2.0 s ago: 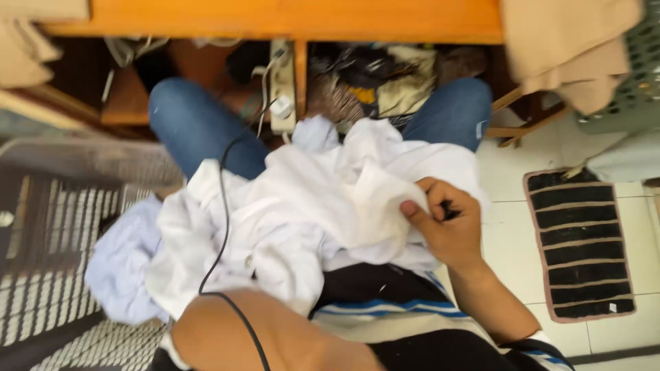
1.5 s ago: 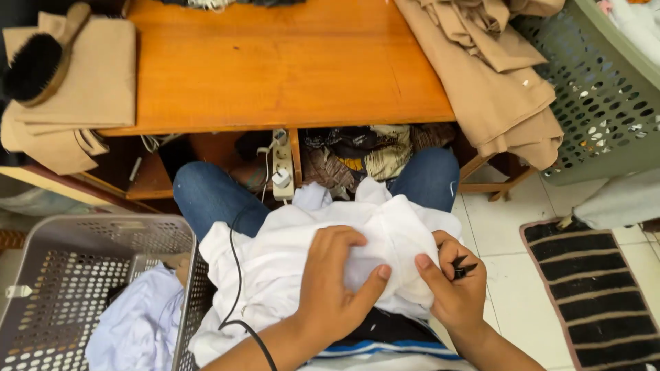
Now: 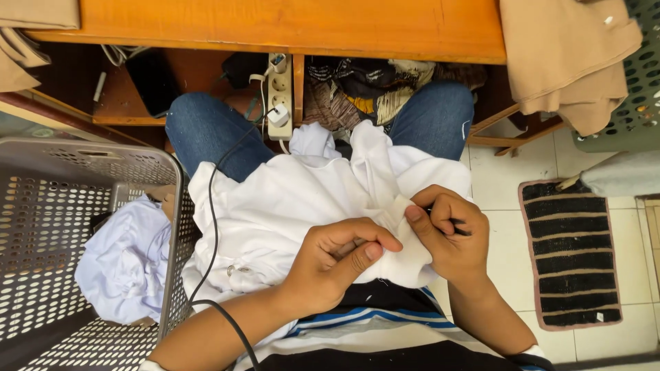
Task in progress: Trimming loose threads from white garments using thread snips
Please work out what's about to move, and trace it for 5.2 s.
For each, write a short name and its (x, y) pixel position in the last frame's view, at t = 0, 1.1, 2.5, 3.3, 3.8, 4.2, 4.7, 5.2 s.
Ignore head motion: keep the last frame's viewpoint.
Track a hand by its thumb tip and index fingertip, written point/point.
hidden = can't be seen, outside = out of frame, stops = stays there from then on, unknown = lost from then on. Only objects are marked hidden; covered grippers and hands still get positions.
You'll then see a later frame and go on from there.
black thread snips: (456, 227) (420, 264) (420, 254) stops
left hand: (382, 248)/(397, 246) (397, 266)/(401, 237) stops
right hand: (411, 208)/(449, 237) (411, 267)/(422, 254) (405, 252)/(420, 237) (404, 256)/(416, 241) stops

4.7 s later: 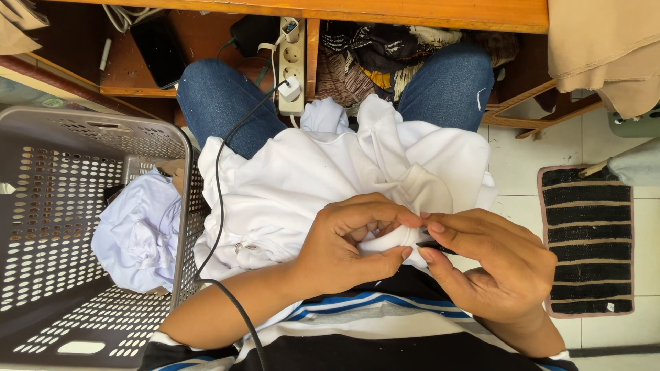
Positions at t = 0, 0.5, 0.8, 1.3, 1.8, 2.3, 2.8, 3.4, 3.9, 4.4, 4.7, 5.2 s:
black thread snips: (437, 246) (438, 246) (449, 245) (449, 241) (450, 235) (446, 244) (426, 241) (424, 241) (469, 261) (463, 259) (466, 268) (462, 260)
right hand: (420, 245)/(436, 230) (418, 244)/(436, 228) (420, 241)/(439, 222) (421, 238)/(441, 222) (427, 238)/(439, 216) (427, 240)/(442, 228) (419, 241)/(428, 235) (421, 243)/(429, 236) (413, 260)/(432, 224) (431, 236)/(429, 238) (430, 247)/(430, 250) (447, 266)/(457, 240)

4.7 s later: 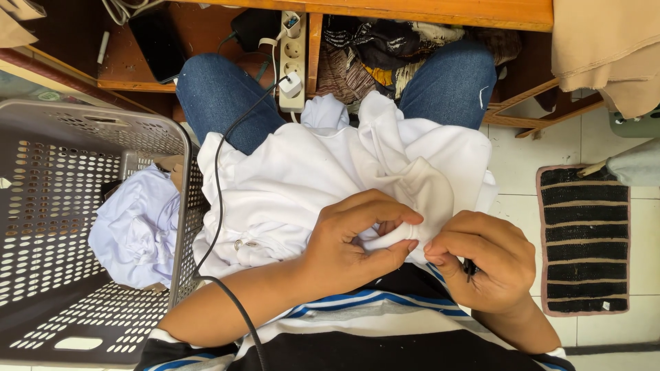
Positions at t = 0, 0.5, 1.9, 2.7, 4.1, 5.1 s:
black thread snips: (469, 267) (465, 258) (425, 241) (472, 223) (465, 248) (449, 249)
left hand: (415, 239)/(418, 219) (415, 237)/(421, 229) (400, 235)/(414, 243) (398, 231)/(399, 227) (408, 229)/(406, 237) (408, 236)/(404, 244)
right hand: (434, 245)/(433, 248) (451, 265)/(460, 239) (422, 247)/(431, 243) (445, 211)/(436, 215) (439, 247)/(440, 224) (421, 252)/(442, 214)

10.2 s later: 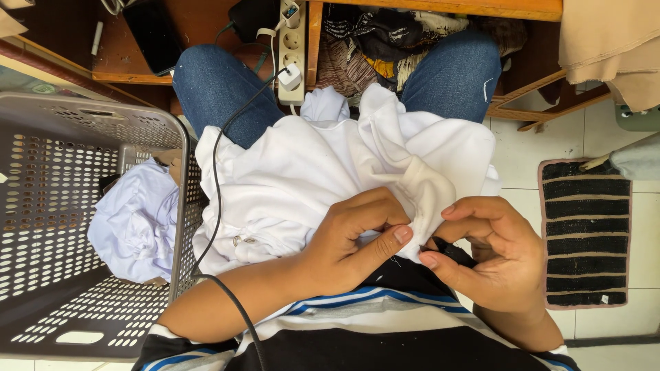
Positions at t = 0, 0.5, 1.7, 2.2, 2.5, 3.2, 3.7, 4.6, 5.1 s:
black thread snips: (452, 251) (477, 248) (460, 252) (467, 242) (469, 241) (462, 247) (460, 247) (465, 252) (466, 246)
left hand: (408, 228)/(401, 242) (403, 222)/(400, 237) (412, 238)/(405, 230) (404, 225)/(407, 217) (402, 233)/(408, 222) (402, 230)/(398, 221) (397, 232)/(397, 222) (407, 242)/(403, 233) (406, 240)/(410, 235)
right hand: (422, 258)/(447, 215) (440, 240)/(450, 217) (423, 229)/(430, 228) (422, 233)/(448, 211) (427, 231)/(457, 212) (418, 236)/(452, 221) (417, 238)/(450, 221) (414, 260)/(461, 220) (421, 240)/(458, 222)

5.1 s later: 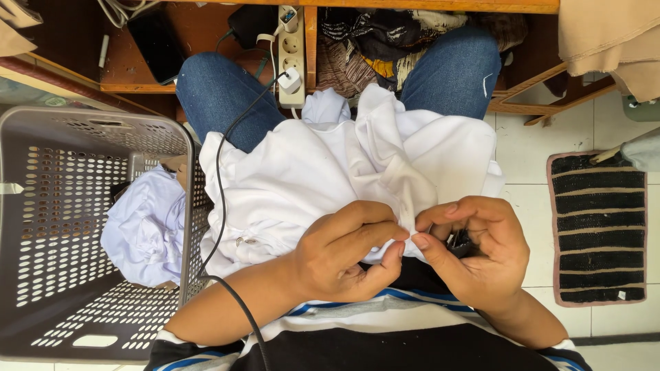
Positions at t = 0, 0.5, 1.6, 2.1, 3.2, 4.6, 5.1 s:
black thread snips: (461, 243) (457, 245) (488, 238) hidden (430, 231) (446, 230) (424, 230)
left hand: (398, 239)/(402, 234) (407, 231)/(402, 223) (416, 247)/(432, 206) (416, 240)/(418, 192) (404, 226)/(403, 226) (399, 224)/(407, 221) (393, 219)/(404, 216)
right hand: (417, 239)/(452, 219) (422, 229)/(453, 207) (524, 197)/(516, 145) (471, 228)/(455, 198) (430, 237)/(441, 222) (446, 241)/(455, 222) (423, 236)/(435, 222)

